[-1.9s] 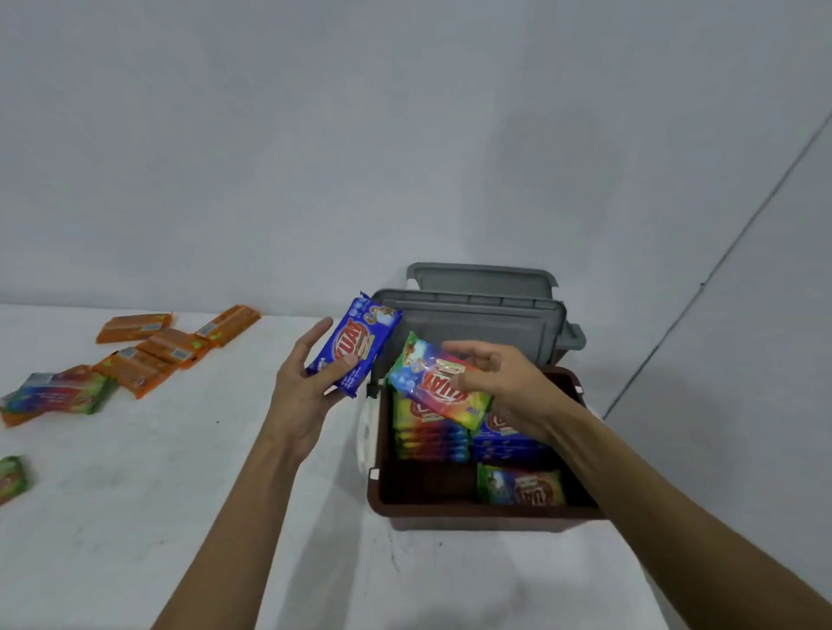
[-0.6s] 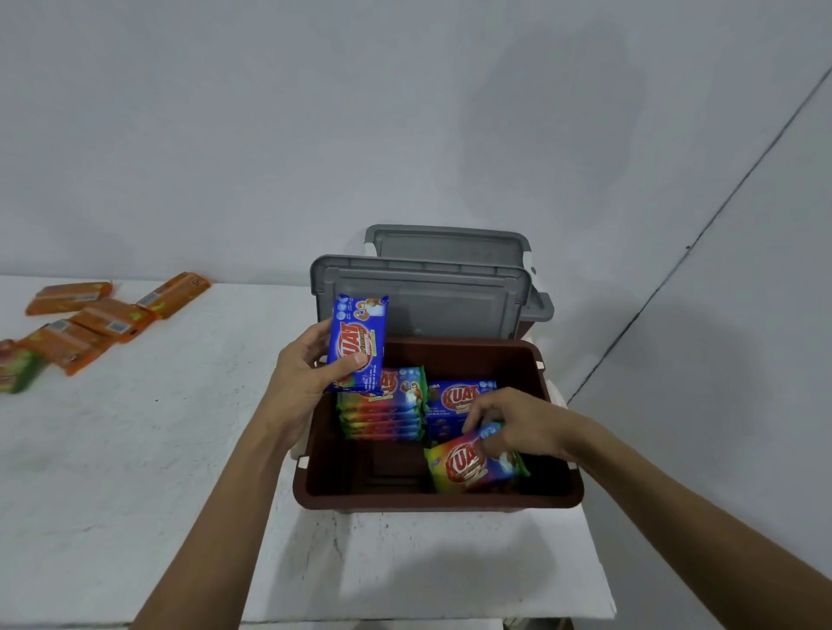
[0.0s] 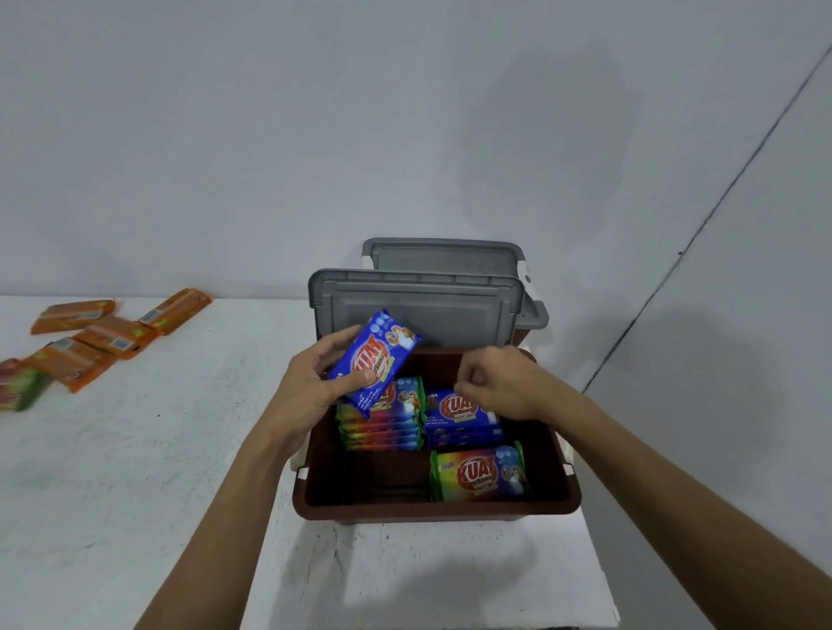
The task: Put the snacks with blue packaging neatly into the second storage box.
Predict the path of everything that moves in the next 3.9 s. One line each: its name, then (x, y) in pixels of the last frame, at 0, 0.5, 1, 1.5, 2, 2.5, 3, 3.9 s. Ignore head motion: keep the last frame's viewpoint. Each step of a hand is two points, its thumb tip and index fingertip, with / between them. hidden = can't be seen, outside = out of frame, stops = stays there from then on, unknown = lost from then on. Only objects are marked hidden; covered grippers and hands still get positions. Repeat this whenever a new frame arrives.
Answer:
blue snack packet: (373, 360) (431, 373) (461, 392) (461, 400) stops
rainbow snack packet: (18, 386) (18, 386) (18, 386) (18, 386) (18, 386) (18, 386) (7, 386) (52, 333)
left hand: (370, 370)/(361, 328) (394, 361)/(389, 340) (349, 359)/(341, 351) (349, 362)/(343, 355) (219, 390)/(223, 380) outside outside outside
right hand: (455, 383)/(460, 382) (453, 354)/(452, 344) (471, 375)/(481, 365) (472, 373)/(484, 362) (309, 336)/(323, 312) (10, 360)/(32, 335) outside outside

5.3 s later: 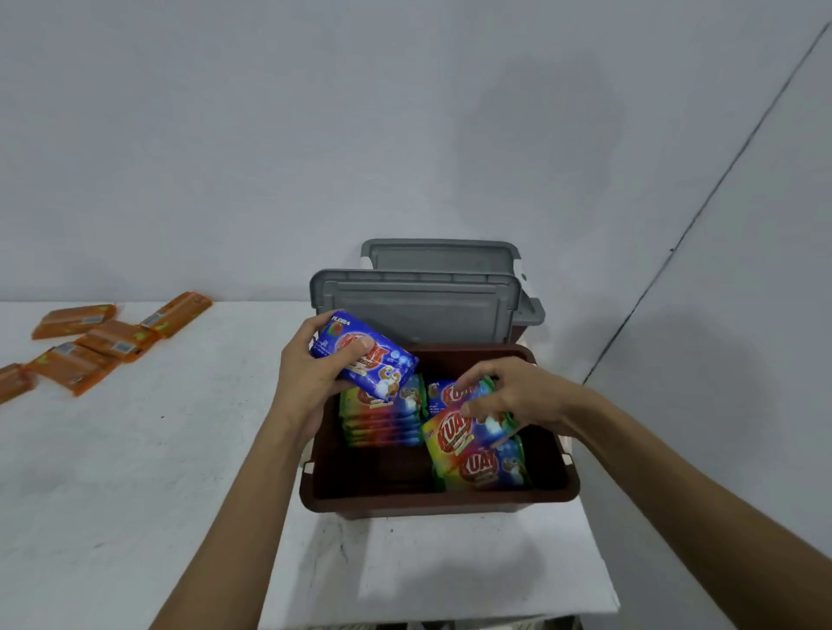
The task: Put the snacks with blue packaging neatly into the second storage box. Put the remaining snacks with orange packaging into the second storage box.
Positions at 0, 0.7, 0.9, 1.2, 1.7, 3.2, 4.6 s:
blue snack packet: (363, 355) (377, 365) (381, 367) (398, 363) (459, 373) (462, 388) hidden
rainbow snack packet: (468, 426) (485, 465) stops
left hand: (364, 338)/(342, 313) (379, 348)/(357, 326) (384, 347)/(358, 328) (397, 342)/(370, 326) (370, 348)/(366, 340) (349, 369)/(348, 360) outside
right hand: (461, 410)/(457, 394) (486, 451)/(482, 428) (472, 418)/(472, 405) (436, 357)/(433, 351) (478, 362)/(476, 353) (449, 383)/(480, 363) (31, 393)/(47, 359)

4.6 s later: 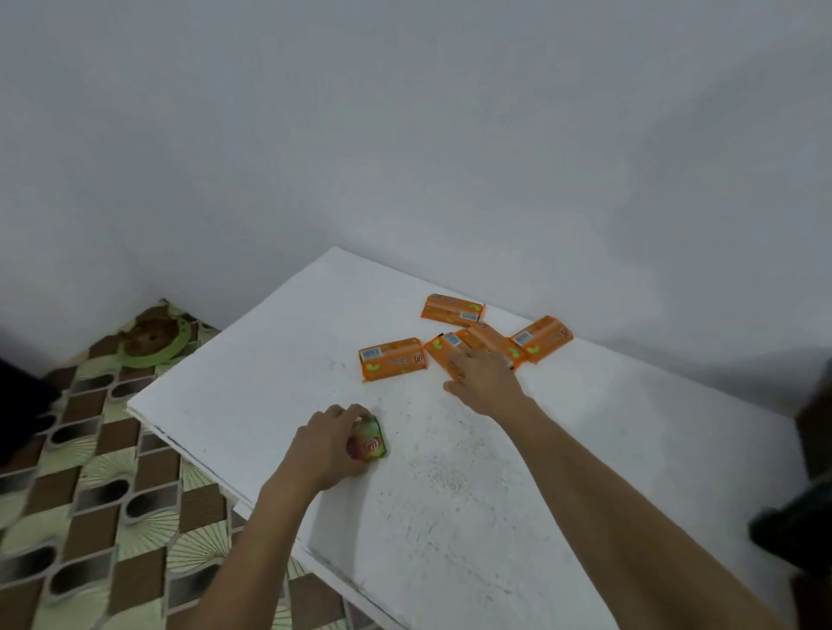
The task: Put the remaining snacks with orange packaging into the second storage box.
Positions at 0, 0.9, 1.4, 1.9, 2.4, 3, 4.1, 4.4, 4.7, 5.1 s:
rainbow snack packet: (360, 442) (413, 444) (572, 465) (768, 528) (811, 545) (801, 545) outside outside outside outside
orange snack packet: (451, 353) (524, 388) (788, 485) outside outside outside outside stops
left hand: (370, 461)/(368, 414) (437, 420)/(433, 410) (619, 444)/(619, 456) outside outside outside outside outside outside outside
right hand: (443, 383)/(450, 350) (541, 380)/(519, 366) (774, 456)/(746, 430) outside outside outside outside outside outside outside

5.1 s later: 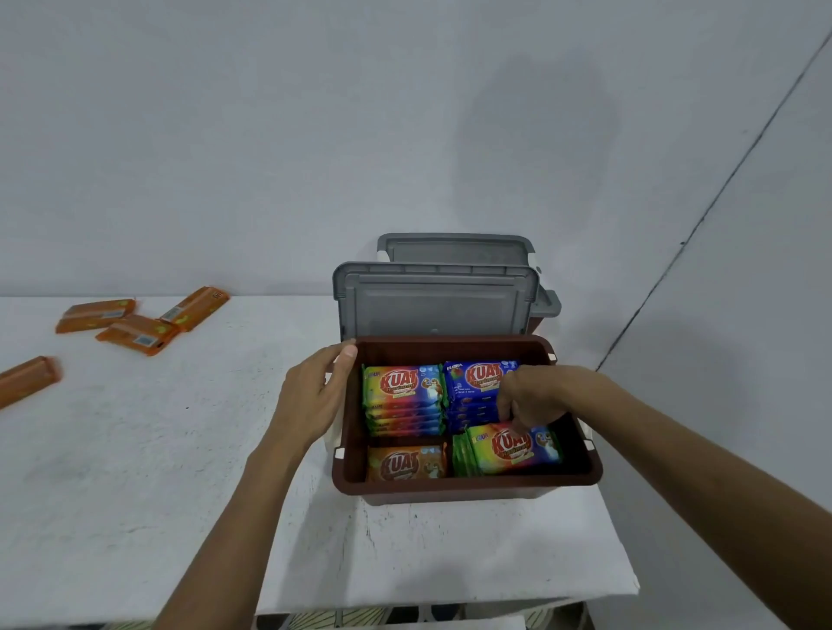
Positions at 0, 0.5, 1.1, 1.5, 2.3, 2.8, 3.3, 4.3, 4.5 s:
orange snack packet: (138, 334) (138, 334) (138, 334) (119, 331) (145, 344) (252, 347) (412, 422) (403, 463) (409, 468)
orange snack packet: (26, 381) (26, 381) (26, 381) (30, 385) (42, 370) (165, 353) (305, 349) (342, 368) (354, 368)
left hand: (352, 346)/(358, 341) (260, 353)/(287, 360) (42, 376)/(49, 374) (17, 394)/(6, 374) outside/(28, 362) (151, 350)/(166, 342) (309, 354)/(301, 341) (342, 358)/(329, 344) (343, 346)/(341, 338)
right hand: (507, 428)/(499, 419) (368, 348)/(365, 348) (130, 327)/(138, 329) (111, 348)/(115, 315) (134, 325)/(132, 335) (238, 350)/(242, 335) (402, 415)/(396, 401) (394, 452)/(403, 432) (405, 382)/(406, 395)

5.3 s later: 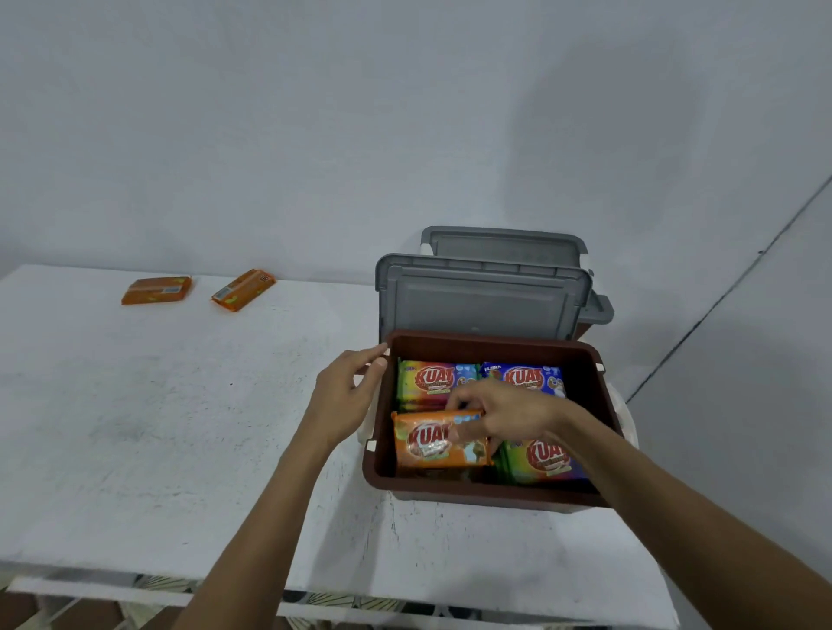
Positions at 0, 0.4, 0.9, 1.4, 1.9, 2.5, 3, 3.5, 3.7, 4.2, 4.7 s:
orange snack packet: (442, 439) (432, 456) (432, 459) (432, 459) (432, 459) (432, 459) (432, 459) (432, 459) (432, 459) (432, 459) hidden
orange snack packet: (243, 288) (243, 288) (243, 288) (243, 288) (233, 290) (219, 298) (234, 288) (312, 309) (351, 334) (444, 424) (432, 450)
orange snack packet: (157, 290) (157, 290) (157, 290) (157, 290) (159, 288) (170, 304) (181, 304) (252, 314) (294, 319) (385, 343) (386, 348)
left hand: (379, 356)/(385, 339) (383, 360)/(384, 339) (311, 354)/(320, 345) (159, 310)/(170, 307) (152, 298)/(156, 277) (168, 311)/(160, 290) (155, 280)/(178, 290) (245, 310)/(260, 307) (290, 319)/(302, 311) (388, 341)/(388, 322) (391, 344)/(392, 325)
right hand: (448, 435)/(447, 425) (440, 459)/(453, 436) (372, 357)/(382, 357) (202, 290)/(228, 294) (229, 295)/(218, 281) (189, 286)/(208, 295) (226, 257)/(224, 283) (302, 305)/(302, 293) (360, 328)/(363, 309) (452, 419)/(431, 398) (436, 444)/(419, 418)

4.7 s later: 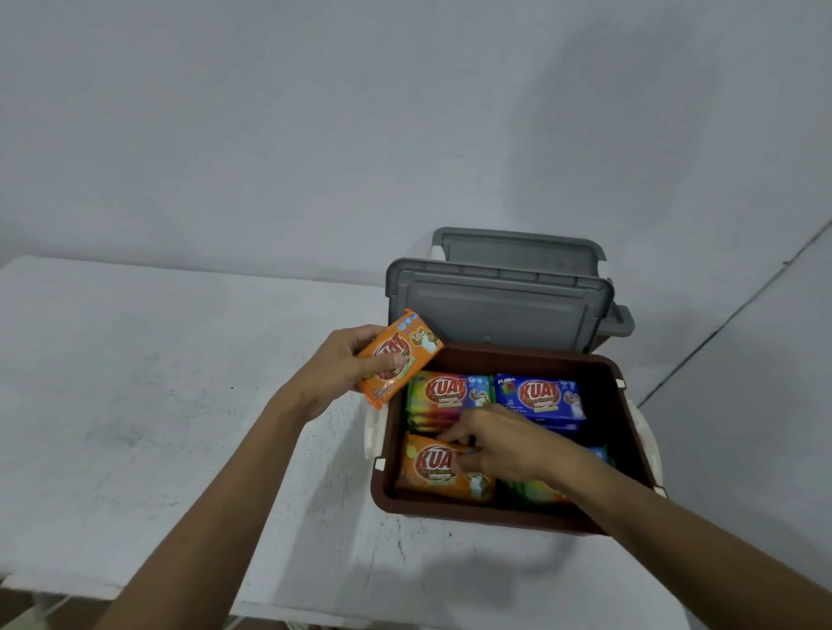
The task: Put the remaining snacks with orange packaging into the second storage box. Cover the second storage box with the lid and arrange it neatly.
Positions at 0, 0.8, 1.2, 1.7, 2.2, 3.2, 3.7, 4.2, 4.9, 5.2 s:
orange snack packet: (397, 357) (426, 384) (460, 436) (447, 466) (447, 468) (447, 468) (447, 468) hidden hidden hidden
gray plastic box lid: (499, 307) (499, 307) (499, 307) (499, 307) (494, 305) (486, 287) (501, 368) (500, 413) stops
left hand: (403, 354)/(404, 333) (430, 385)/(431, 360) (404, 342)/(405, 342) (400, 347)/(401, 342) (387, 306)/(382, 296) (285, 176)/(329, 263) (414, 324)/(388, 322) (411, 374)/(399, 365) (411, 378)/(386, 404) (412, 377)/(377, 383)
right hand: (448, 461)/(430, 432) (443, 366)/(440, 344) (474, 420)/(475, 408) (457, 454)/(453, 438) (602, 291)/(613, 283) (671, 196)/(645, 238) (610, 343)/(632, 363) (626, 397)/(636, 396) (607, 401)/(633, 434) (611, 403)/(640, 413)

